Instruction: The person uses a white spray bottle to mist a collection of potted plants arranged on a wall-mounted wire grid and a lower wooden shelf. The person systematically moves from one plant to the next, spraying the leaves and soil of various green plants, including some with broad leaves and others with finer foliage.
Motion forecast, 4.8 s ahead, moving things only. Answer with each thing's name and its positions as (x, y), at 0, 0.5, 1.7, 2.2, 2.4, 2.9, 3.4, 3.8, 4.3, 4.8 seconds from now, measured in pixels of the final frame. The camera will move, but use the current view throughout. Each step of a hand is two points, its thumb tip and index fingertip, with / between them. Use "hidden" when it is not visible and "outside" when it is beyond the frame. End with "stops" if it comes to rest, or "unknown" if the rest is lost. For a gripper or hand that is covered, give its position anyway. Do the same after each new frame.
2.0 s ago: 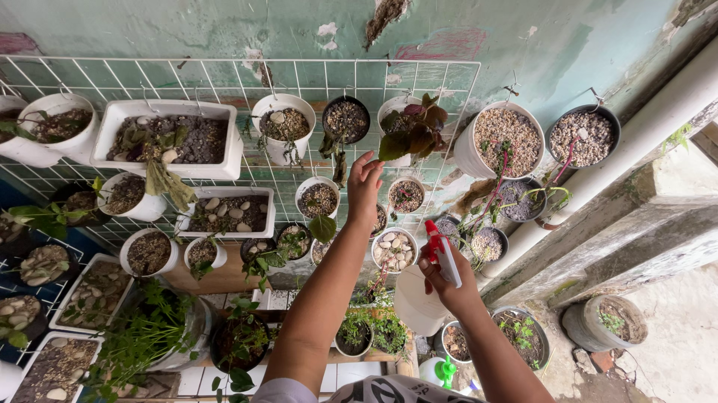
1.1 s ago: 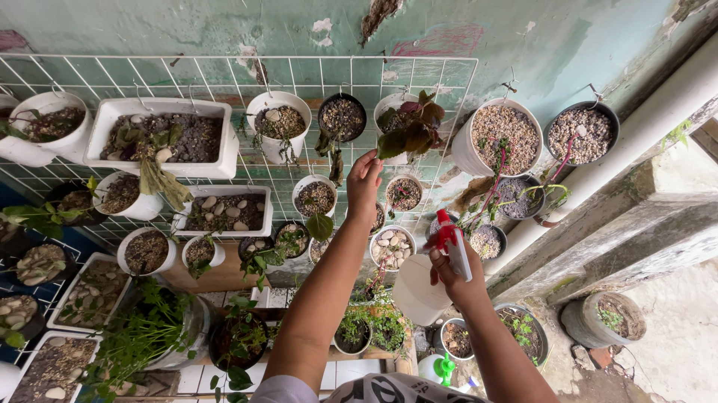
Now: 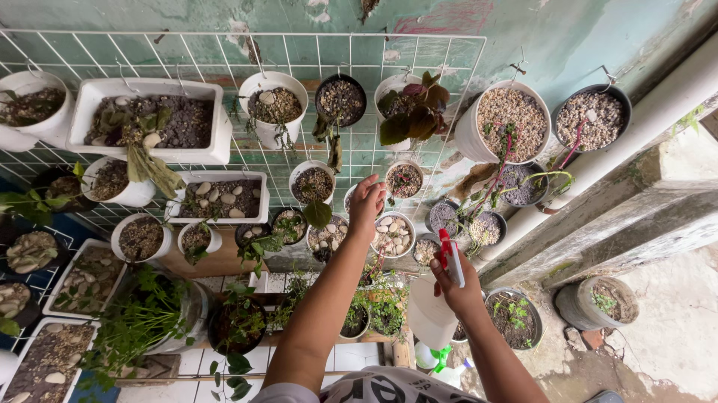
white spray bottle with red nozzle: (435, 296) (432, 308) (414, 347) (409, 351) (407, 355) (404, 358) (413, 362) (403, 371) (382, 383) (359, 399)
left hand: (378, 185)/(377, 176) (373, 216)/(373, 208) (373, 270)/(372, 263) (355, 266)/(360, 270) (352, 268)/(361, 271) (349, 272)/(361, 276) (347, 277)/(359, 280) (336, 284)/(349, 286) (306, 296)/(319, 295) (274, 310)/(291, 308)
right hand: (432, 261)/(435, 254) (425, 274)/(429, 273) (397, 314)/(403, 310) (387, 323)/(394, 322) (382, 330)/(392, 331) (381, 335)/(387, 330) (395, 335)/(401, 328) (383, 348)/(389, 344) (361, 358)/(368, 355) (338, 363)/(348, 362)

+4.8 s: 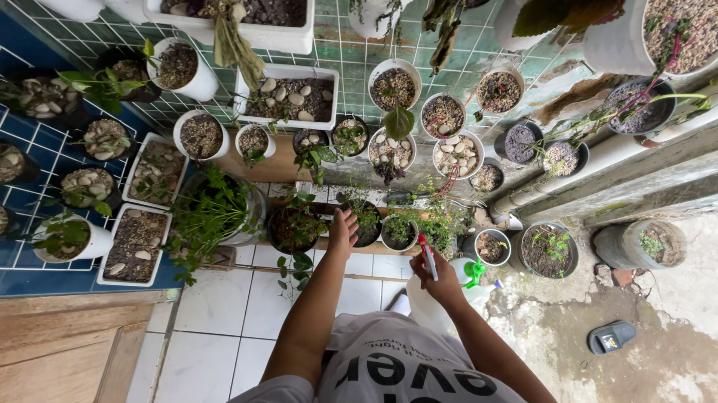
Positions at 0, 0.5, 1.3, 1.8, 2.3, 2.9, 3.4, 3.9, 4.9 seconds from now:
white spray bottle with red nozzle: (429, 294) (399, 309) (377, 334) (370, 334) (359, 327) (349, 317) (342, 317) (339, 316) (366, 325)
left hand: (337, 209)/(350, 209) (315, 224)/(329, 223) (296, 242)/(312, 240) (292, 242)/(307, 240) (283, 240)/(299, 238) (273, 237)/(291, 235) (270, 235)/(287, 232) (268, 236)/(286, 233) (285, 236)/(303, 234)
right hand: (411, 262)/(418, 262) (384, 282)/(391, 274) (363, 307)/(369, 299) (355, 308)/(362, 297) (342, 302)/(350, 292) (325, 295)/(337, 289) (320, 297)/(329, 289) (317, 299)/(326, 289) (352, 291)/(359, 287)

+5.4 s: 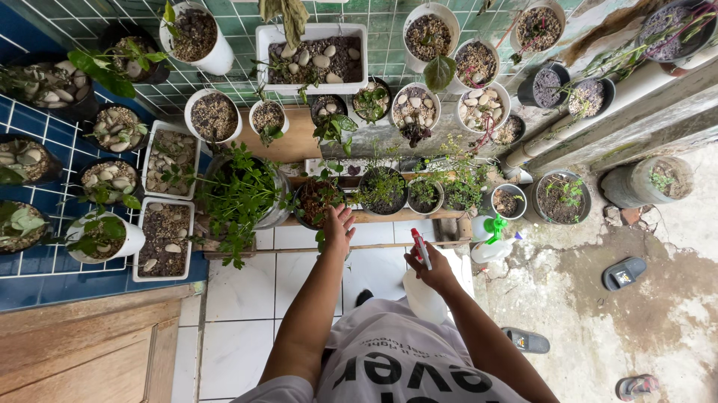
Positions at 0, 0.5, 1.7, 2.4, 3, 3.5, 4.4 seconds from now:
white spray bottle with red nozzle: (424, 284) (424, 284) (440, 276) (464, 265) (465, 263) (474, 272) (497, 275)
left hand: (329, 207)/(343, 205) (328, 209)/(341, 206) (349, 198)/(362, 197) (367, 196)/(379, 192) (366, 199)/(376, 196) (377, 199)/(388, 196) (411, 192)/(421, 191)
right hand: (405, 257)/(413, 256) (409, 255)/(417, 257) (426, 247)/(433, 249) (447, 244)/(449, 232) (446, 241)/(447, 228) (453, 250)/(455, 243) (479, 251)/(482, 250)

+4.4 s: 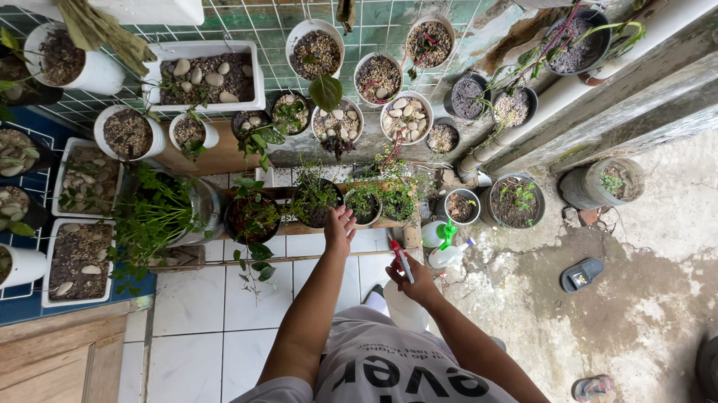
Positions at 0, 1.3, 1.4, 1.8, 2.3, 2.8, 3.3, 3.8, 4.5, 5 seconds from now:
white spray bottle with red nozzle: (406, 296) (396, 280) (394, 278) (389, 266) (388, 255) (391, 255) (386, 259) (380, 258) (382, 251) (378, 250)
left hand: (330, 209)/(344, 206) (358, 201)/(358, 199) (358, 201)/(358, 199) (355, 192)/(356, 191) (353, 186)/(363, 183) (342, 198)/(357, 194) (341, 198)/(357, 194) (337, 206)/(350, 203) (366, 255)/(370, 233) (384, 263)/(378, 234)
right hand: (388, 270)/(394, 269) (384, 266)/(389, 257) (382, 265)/(388, 256) (379, 260)/(384, 250) (378, 251)/(382, 242) (382, 251)/(386, 245) (377, 257)/(382, 245) (375, 259)/(375, 244) (376, 253)/(375, 241) (363, 246)/(379, 230)

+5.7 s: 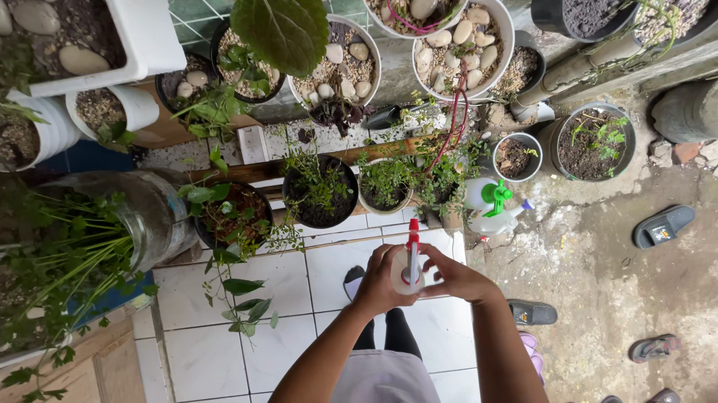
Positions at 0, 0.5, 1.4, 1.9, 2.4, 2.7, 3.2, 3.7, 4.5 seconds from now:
white spray bottle with red nozzle: (408, 269) (418, 266) (426, 269) (418, 275) (425, 291) (420, 292) (420, 289) stops
left hand: (415, 296)/(400, 246) (424, 296)/(387, 234) (412, 301)/(411, 251) (406, 304)/(407, 249) (349, 200)/(358, 197) (348, 196)/(360, 193) (349, 192)/(356, 185) (341, 188)/(353, 175) (350, 197)/(362, 186)
right hand: (423, 297)/(414, 251) (411, 257)/(428, 231) (440, 290)/(429, 241) (413, 266)/(416, 239) (408, 277)/(410, 254) (403, 279)/(406, 263) (404, 283)/(407, 258) (404, 278)/(408, 257) (400, 275)/(403, 258)

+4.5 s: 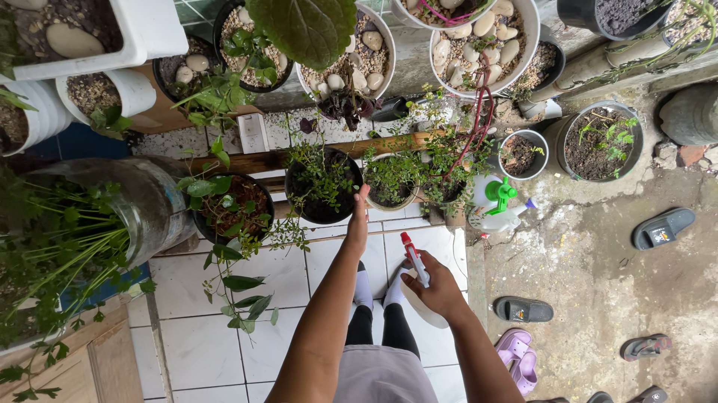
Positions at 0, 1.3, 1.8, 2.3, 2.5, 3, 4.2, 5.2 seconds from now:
white spray bottle with red nozzle: (423, 288) (421, 288) (424, 285) (421, 284) (421, 286) (420, 283) (420, 284) (451, 292)
left hand: (354, 197)/(365, 185) (357, 199)/(366, 187) (365, 199)/(370, 188) (367, 197)/(377, 190) (365, 197)/(377, 190) (363, 201)/(376, 192) (362, 203)/(378, 193) (411, 192)/(407, 177)
right hand: (405, 278)/(408, 261) (403, 277)/(409, 256) (408, 269)/(413, 253) (405, 270)/(410, 249) (404, 271)/(409, 252) (407, 271)/(411, 256) (411, 269)/(413, 261) (442, 285)/(445, 263)

